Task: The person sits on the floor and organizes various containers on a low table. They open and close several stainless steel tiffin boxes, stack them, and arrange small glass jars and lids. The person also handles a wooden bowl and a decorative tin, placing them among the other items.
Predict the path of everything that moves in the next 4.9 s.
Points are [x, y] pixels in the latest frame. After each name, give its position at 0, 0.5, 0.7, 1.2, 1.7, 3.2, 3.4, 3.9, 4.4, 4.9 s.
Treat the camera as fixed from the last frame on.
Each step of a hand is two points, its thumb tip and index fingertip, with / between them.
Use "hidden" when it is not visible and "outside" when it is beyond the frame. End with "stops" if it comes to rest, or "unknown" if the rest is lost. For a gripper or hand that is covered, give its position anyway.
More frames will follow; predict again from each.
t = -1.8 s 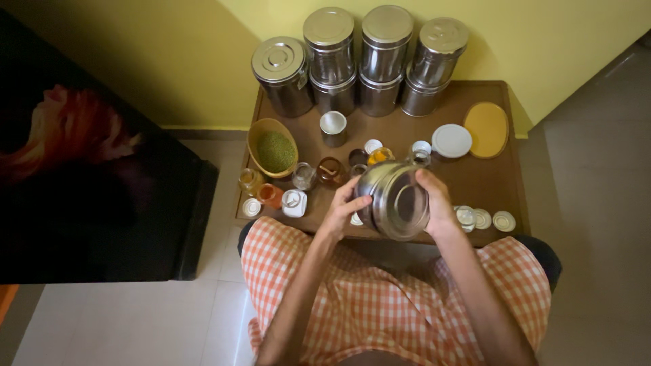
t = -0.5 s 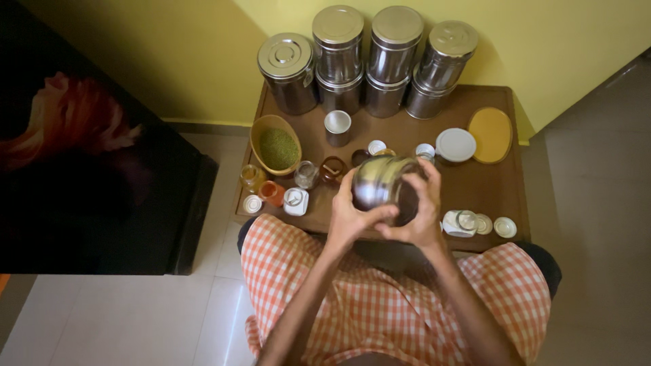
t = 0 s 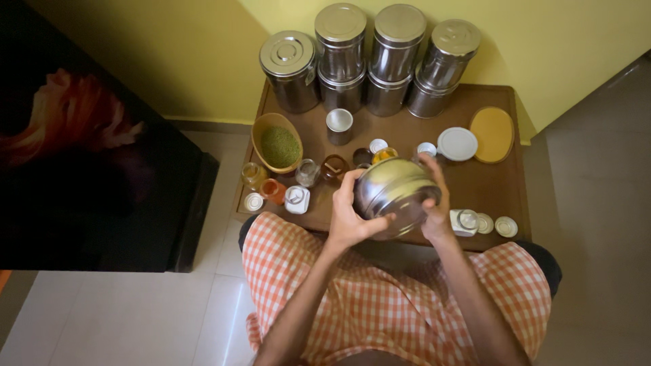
round steel tiffin box: [392, 188] [396, 185] [398, 184] [375, 196] [371, 189] [378, 190] [378, 190] stops
round steel tiffin lid: [405, 210] [399, 211] [402, 210] [405, 197] [400, 184] [409, 189] [408, 190] stops
left hand: [390, 216]/[371, 174] [392, 214]/[372, 165] [400, 208]/[373, 165] [370, 197]/[382, 191] [375, 187]/[386, 180] [370, 187]/[370, 168] [376, 191]/[365, 163] [370, 191]/[364, 161] [376, 198]/[366, 162] [371, 201]/[364, 161]
right hand: [428, 206]/[423, 160] [413, 208]/[424, 169] [419, 197]/[425, 165] [410, 180]/[421, 161] [381, 212]/[410, 160] [392, 226]/[411, 163] [392, 232]/[417, 165] [393, 236]/[421, 168] stops

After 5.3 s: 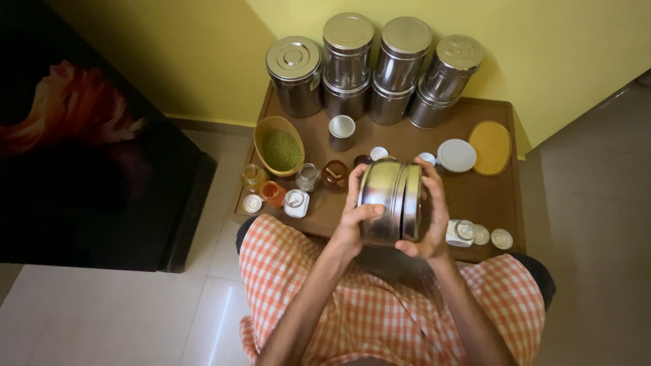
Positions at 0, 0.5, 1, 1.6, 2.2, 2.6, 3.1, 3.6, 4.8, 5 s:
round steel tiffin box: [380, 201] [376, 193] [383, 175] [379, 186] [373, 184] [375, 187] [378, 184] [379, 183] [390, 192] [391, 192]
round steel tiffin lid: [412, 202] [407, 193] [413, 170] [415, 184] [419, 182] [405, 185] [405, 182] [405, 183] [417, 194] [418, 195]
left hand: [378, 209]/[368, 167] [370, 192]/[364, 167] [381, 173]/[381, 160] [377, 193]/[370, 173] [353, 184]/[366, 177] [367, 189]/[373, 179] [379, 194]/[373, 172] [386, 200]/[370, 165] [395, 216]/[377, 171] [394, 215]/[378, 171]
right hand: [399, 243]/[425, 174] [402, 216]/[414, 165] [404, 188]/[420, 158] [405, 204]/[423, 173] [408, 201]/[428, 171] [392, 207]/[415, 170] [392, 212]/[415, 169] [391, 215]/[413, 169] [404, 223]/[428, 173] [402, 227]/[429, 174]

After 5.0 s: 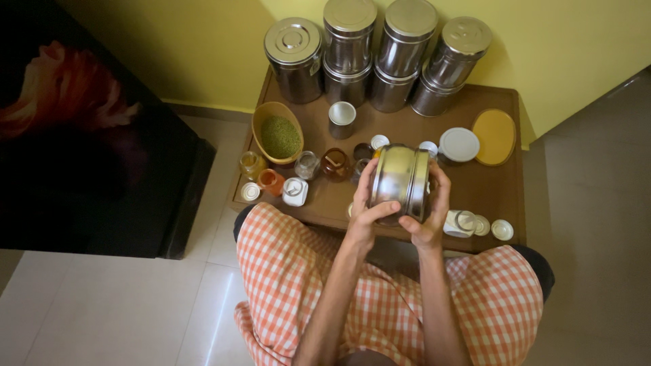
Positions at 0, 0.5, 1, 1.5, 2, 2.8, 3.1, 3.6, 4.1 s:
round steel tiffin box: [393, 182] [389, 182] [389, 182] [388, 182] [386, 184] [380, 187] [380, 189] [381, 185] [378, 184]
round steel tiffin lid: [420, 185] [423, 184] [420, 184] [417, 185] [412, 186] [407, 182] [406, 182] [406, 178] [403, 176]
left hand: [395, 206]/[379, 160] [388, 192]/[382, 164] [390, 195]/[380, 161] [390, 199]/[375, 160] [387, 198]/[375, 161] [364, 173]/[386, 171] [363, 176]/[391, 176] [371, 177]/[392, 172] [360, 176]/[380, 171]
right hand: [404, 218]/[432, 163] [404, 215]/[433, 164] [403, 217]/[431, 163] [399, 220]/[426, 164] [396, 218]/[421, 167] [385, 219]/[409, 160] [386, 217]/[409, 163] [394, 207]/[409, 164] [400, 211]/[409, 169]

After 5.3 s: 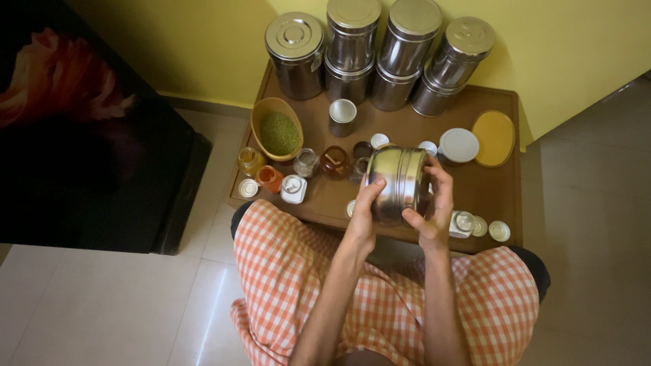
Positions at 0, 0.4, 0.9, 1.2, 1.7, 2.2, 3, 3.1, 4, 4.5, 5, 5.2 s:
round steel tiffin box: [389, 184] [390, 185] [399, 182] [398, 196] [400, 211] [408, 193] [405, 194] [403, 194] [411, 173] [403, 172] [407, 162] [393, 161]
round steel tiffin lid: [417, 186] [418, 187] [425, 186] [420, 211] [412, 233] [410, 216] [406, 216] [404, 217] [415, 196] [403, 195] [408, 154] [395, 154]
left hand: [379, 181]/[386, 168] [382, 187]/[382, 163] [406, 204]/[385, 162] [392, 223]/[391, 170] [368, 236]/[400, 190] [408, 231]/[385, 171] [403, 230]/[382, 174] [402, 228]/[381, 174] [409, 200]/[383, 154] [391, 183]/[374, 163] [391, 170]/[376, 163] [380, 168]/[368, 166]
right hand: [406, 211]/[428, 166] [407, 217]/[429, 169] [413, 222]/[436, 171] [417, 209]/[443, 170] [407, 248]/[422, 178] [407, 227]/[440, 169] [402, 229]/[427, 170] [401, 238]/[424, 169] [441, 198]/[439, 157] [424, 187]/[431, 169] [466, 160]/[445, 159] [471, 154]/[479, 152]

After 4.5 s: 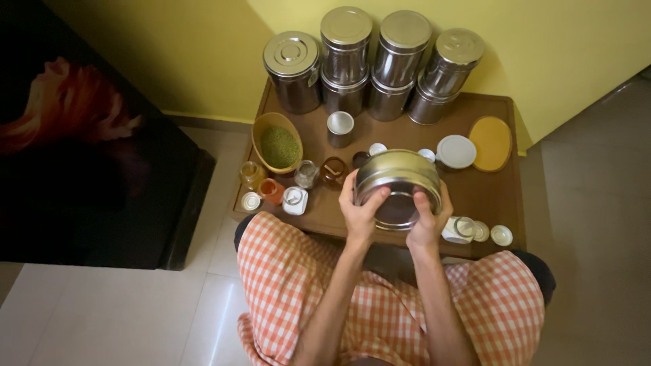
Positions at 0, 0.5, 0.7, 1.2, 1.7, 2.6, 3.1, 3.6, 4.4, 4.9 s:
round steel tiffin box: [398, 179] [403, 169] [389, 169] [396, 169] [413, 163] [480, 117] [478, 118] [472, 110] stops
round steel tiffin lid: [398, 201] [403, 161] [389, 162] [396, 162] [414, 155] [485, 106] [484, 109] [477, 102] [472, 100] [472, 100]
yellow oval lid: [490, 143] [490, 143] [490, 143] [488, 149] [480, 188] stops
small container with white lid: [456, 153] [456, 153] [456, 153] [456, 153] [456, 153] [456, 153] [456, 153] [456, 153] [481, 114] [485, 92]
left hand: [386, 189]/[370, 170] [387, 176]/[373, 170] [377, 175]/[366, 174] [384, 173]/[370, 172] [404, 165]/[385, 164] [335, 210]/[335, 209] [336, 217]/[337, 215] [334, 213]/[335, 213] stops
right hand: [418, 193]/[425, 175] [461, 165]/[441, 164] [468, 159]/[477, 156] [466, 177]/[474, 168] [444, 161]/[442, 154] [491, 110]/[500, 119] [486, 114]/[488, 123] [475, 115]/[487, 118] [491, 127]/[490, 130] [492, 97]/[490, 98]

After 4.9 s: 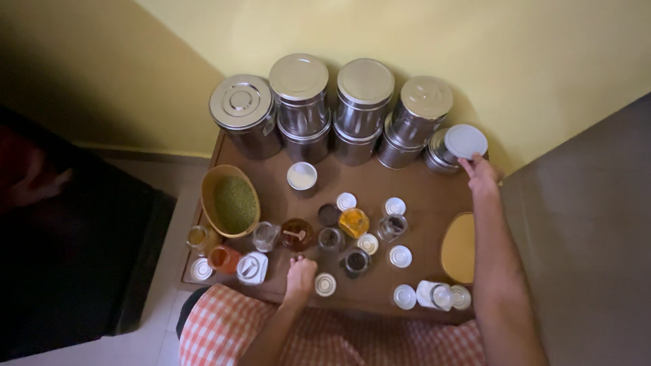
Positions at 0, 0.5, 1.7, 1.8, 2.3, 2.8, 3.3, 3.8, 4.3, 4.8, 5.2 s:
small glass jar of black spice: [355, 262] [355, 262] [358, 265] [358, 268] [345, 277] [348, 283] [340, 289] [319, 293] [280, 312] stops
left hand: [308, 274]/[309, 272] [309, 270]/[310, 272] [321, 293]/[318, 280] [321, 293]/[317, 281] [326, 291]/[324, 281] [325, 291]/[324, 279] [327, 283]/[321, 271] [309, 275]/[300, 261] [296, 266]/[283, 254] [299, 264]/[290, 255] [300, 263]/[292, 254]
right hand: [472, 146]/[469, 146] [469, 146]/[469, 147] [367, 275]/[374, 265] [356, 285]/[364, 273] [347, 284]/[349, 253] [358, 281]/[359, 254] [356, 282]/[361, 256] [344, 281]/[349, 255] [306, 273]/[311, 234] [314, 261]/[316, 223] [331, 264]/[319, 238]

